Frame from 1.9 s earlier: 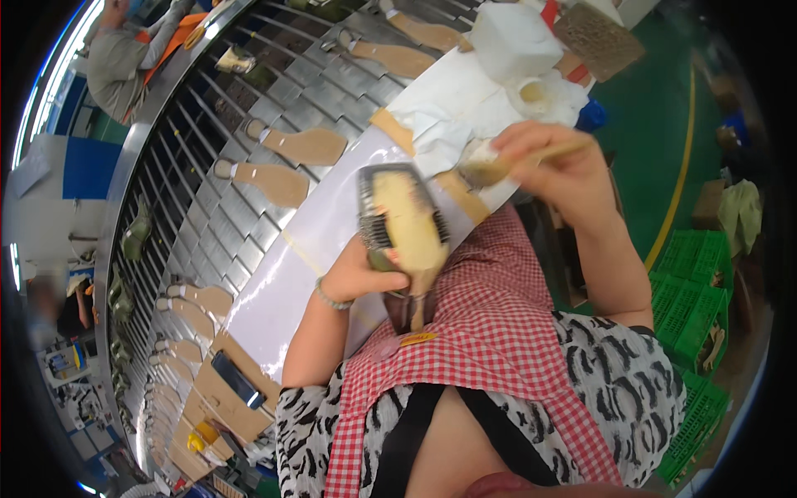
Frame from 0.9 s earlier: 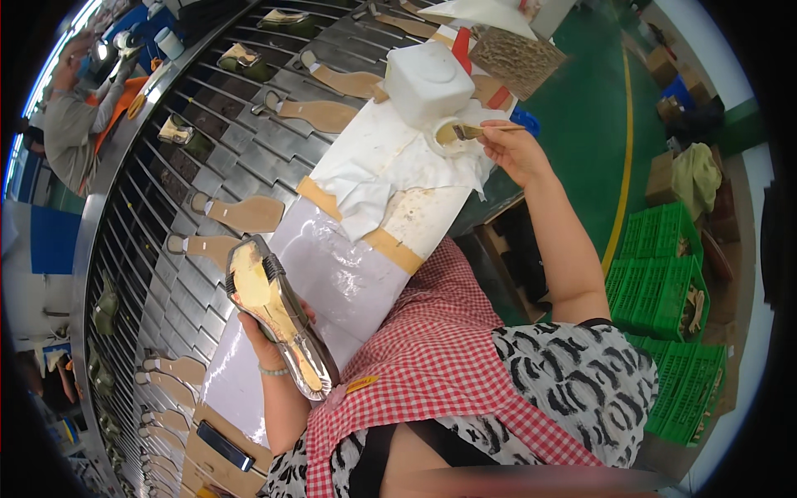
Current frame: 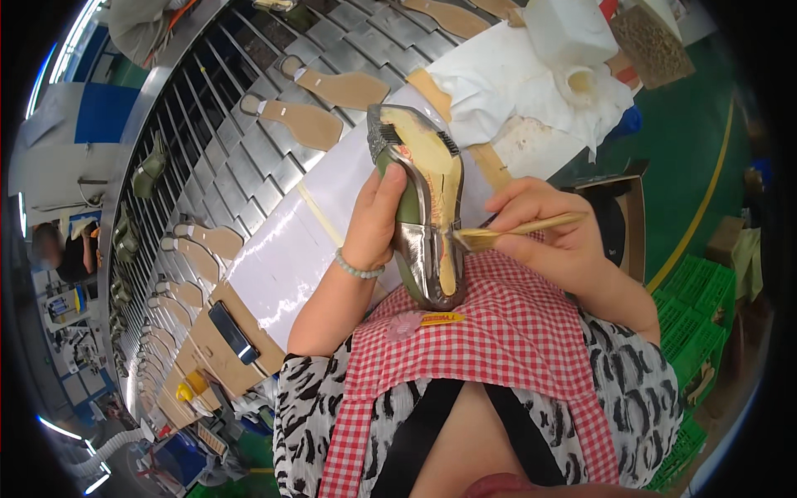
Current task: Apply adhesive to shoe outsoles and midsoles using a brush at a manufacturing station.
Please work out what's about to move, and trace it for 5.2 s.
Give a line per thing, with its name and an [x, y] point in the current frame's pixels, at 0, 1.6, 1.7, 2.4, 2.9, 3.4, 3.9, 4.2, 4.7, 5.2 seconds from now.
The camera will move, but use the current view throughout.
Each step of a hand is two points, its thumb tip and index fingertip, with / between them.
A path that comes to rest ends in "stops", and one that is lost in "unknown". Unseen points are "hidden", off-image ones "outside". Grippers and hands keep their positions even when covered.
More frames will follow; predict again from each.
wooden-handled glue brush: [513, 230] [481, 269] [482, 270] [494, 181] [459, 202] [471, 186] [456, 208] [452, 219] [557, 171] [601, 137]
green and silver shoe on a last: [423, 205] [421, 216] [421, 216] [377, 236] [393, 244] [393, 244] [393, 244] [391, 246] [214, 149] [210, 38]
left hand: [390, 163]/[422, 159] [400, 179]/[420, 171] [399, 178]/[420, 171] [410, 257]/[384, 194] [435, 268]/[388, 202] [436, 276]/[392, 207] [435, 270]/[392, 207] [422, 266]/[381, 210] [166, 153]/[193, 118] [204, 39]/[198, 37]
right hand: [510, 242]/[505, 223] [473, 280]/[471, 273] [472, 282]/[470, 275] [488, 190]/[482, 174] [449, 211]/[443, 202] [459, 194]/[456, 184] [446, 216]/[442, 206] [445, 226]/[441, 216] [555, 179]/[561, 160] [604, 151]/[602, 138]

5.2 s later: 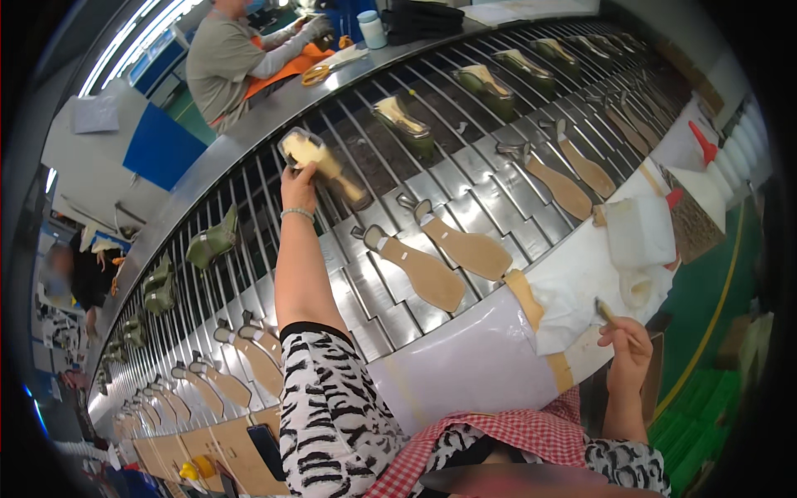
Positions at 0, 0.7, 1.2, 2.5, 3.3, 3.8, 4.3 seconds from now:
wooden-handled glue brush: [614, 321] hidden hidden [455, 377] [462, 373] [514, 414] [472, 364]
green and silver shoe on a last: [324, 168] [358, 179] stops
square brown glue-crusted pad: [695, 227] [696, 220] [742, 314] [445, 410] [446, 415] [452, 411] hidden
left hand: [311, 161]/[303, 153] [275, 235]/[280, 224] [566, 373]/[576, 328] [463, 421]/[422, 399] [478, 430]/[422, 402] [479, 428]/[422, 401] unknown
right hand: [615, 330]/[615, 322] [709, 237]/[719, 244] [749, 342]/[751, 346] [474, 395]/[460, 375] [478, 389]/[466, 372] [525, 421]/[520, 406] [484, 370]/[484, 361]

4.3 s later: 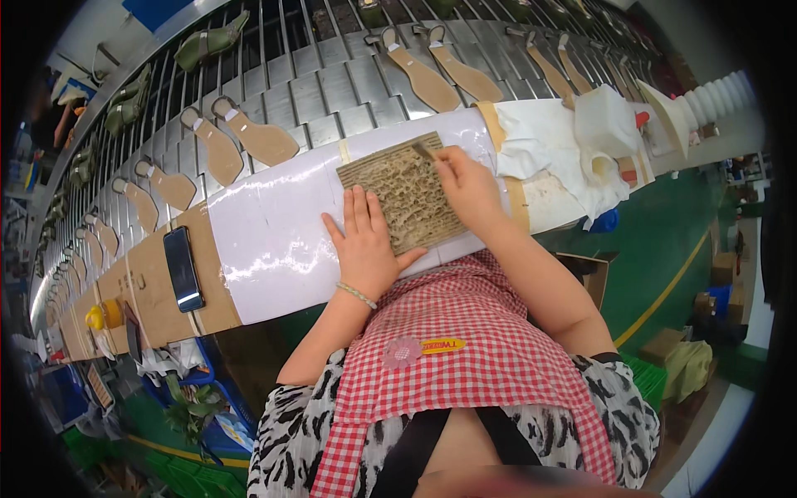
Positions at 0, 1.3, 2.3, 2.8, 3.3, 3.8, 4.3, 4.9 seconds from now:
wooden-handled glue brush: [431, 157] [428, 159] [499, 192] [493, 216] [554, 210] [600, 276] [687, 248] [684, 249]
square brown glue-crusted pad: hidden [401, 198] [404, 196] [392, 189] [384, 163] [577, 186] [684, 211] [648, 154]
right hand: [442, 164]/[442, 160] [439, 172]/[437, 159] [509, 198]/[503, 195] [505, 221]/[501, 220] [545, 234]/[547, 194] [590, 268]/[601, 257] [676, 241]/[683, 243] [692, 258]/[693, 243]

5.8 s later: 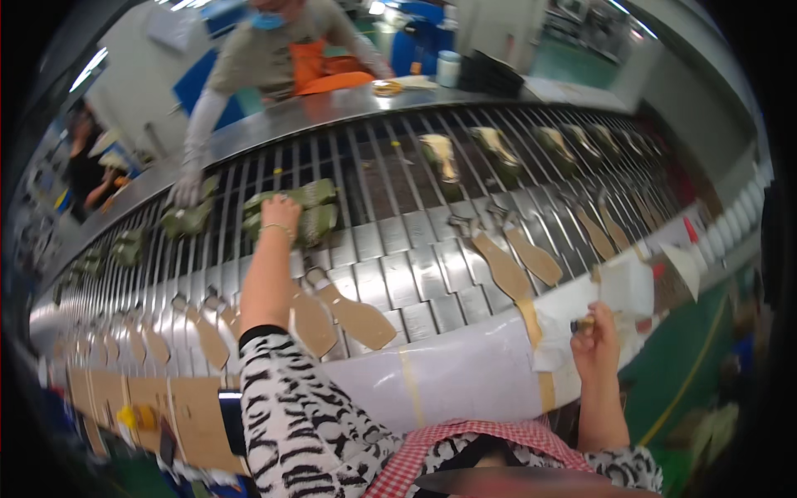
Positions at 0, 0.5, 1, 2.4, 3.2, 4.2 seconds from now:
wooden-handled glue brush: [585, 326] [654, 334] [623, 333] [618, 338] [557, 421] [560, 435]
green and silver shoe on a last: [296, 224] [269, 212] [436, 361] [506, 399] [507, 405] [504, 406]
left hand: [288, 220]/[292, 210] [275, 220]/[257, 199] [391, 363]/[403, 314] [496, 378]/[494, 354] [490, 391]/[489, 369] [490, 384]/[488, 364]
right hand: [602, 309]/[595, 310] [658, 332]/[656, 330] [623, 336]/[625, 333] [627, 341]/[621, 340] [549, 430]/[551, 421] [553, 440]/[558, 433]

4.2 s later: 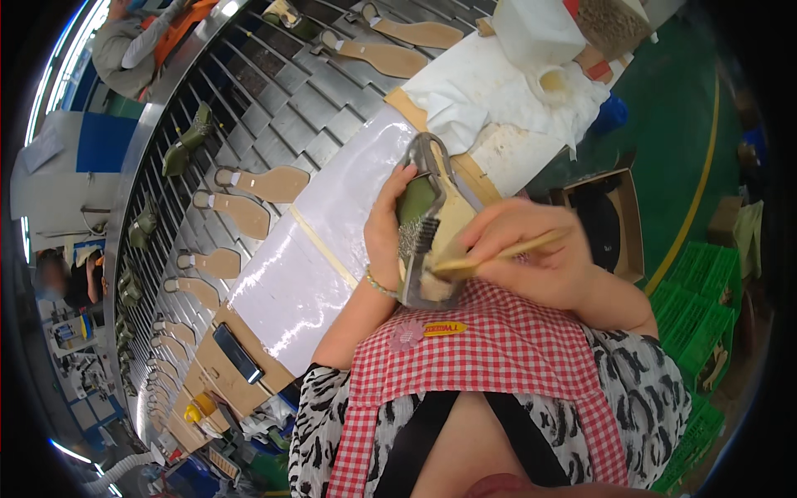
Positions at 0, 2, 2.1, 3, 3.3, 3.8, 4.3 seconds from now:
wooden-handled glue brush: [496, 256] [578, 90] [579, 91] [558, 155] [537, 203] [480, 249] [476, 259]
green and silver shoe on a last: [432, 222] [367, 218] [359, 221] [372, 220] [414, 219] [420, 226] [420, 228]
left hand: [414, 198]/[406, 173] [335, 236]/[394, 192] [309, 239]/[383, 197] [312, 218]/[384, 192] [365, 199]/[420, 191] [389, 206]/[422, 193] [391, 209]/[422, 196]
right hand: [489, 266]/[487, 254] [580, 94]/[583, 88] [578, 97]/[582, 91] [620, 105]/[614, 102] [534, 214]/[527, 199] [471, 263]/[464, 253] [469, 272]/[464, 261]

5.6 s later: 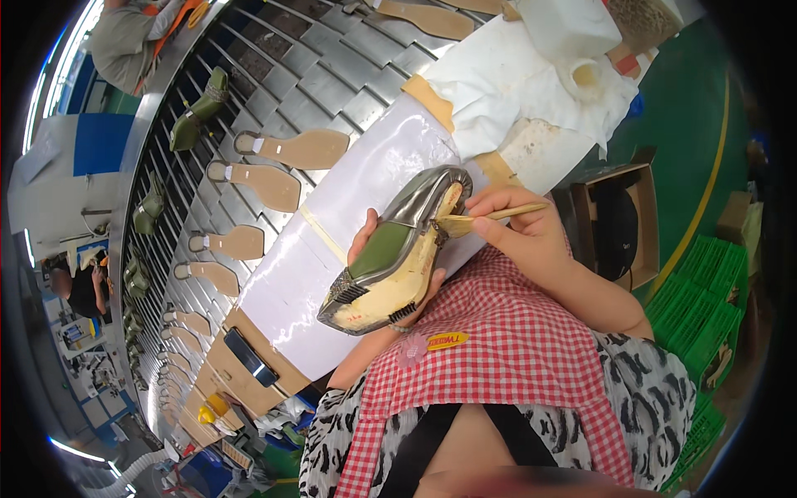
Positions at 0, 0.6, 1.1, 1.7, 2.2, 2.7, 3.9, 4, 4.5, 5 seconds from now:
wooden-handled glue brush: [488, 218] [477, 218] [484, 199] [472, 226] [574, 200] [544, 150] [632, 109] [630, 111] [633, 111] [653, 123]
green and silver shoe on a last: [396, 251] [394, 253] [392, 251] [385, 249] [220, 91] [247, 14] stops
green and silver shoe on a last: [198, 111] [198, 111] [198, 111] [198, 111] [198, 111] [198, 111] [258, 217] [277, 215] [345, 234] [389, 262]
left hand: [451, 271]/[369, 217] [444, 273]/[369, 222] [440, 270]/[365, 221] [433, 269]/[350, 215] [185, 94]/[194, 77] [214, 35]/[193, 43] [253, 253]/[228, 217] [290, 249]/[253, 211] [403, 261]/[353, 203] [437, 286]/[370, 241]
right hand: [478, 223]/[476, 214] [466, 224]/[464, 217] [474, 203]/[474, 195] [465, 236]/[463, 225] [571, 207]/[572, 188] [545, 155]/[550, 142] [636, 116]/[636, 108] [633, 119]/[632, 110] [644, 107]/[638, 113] [671, 136]/[662, 130]

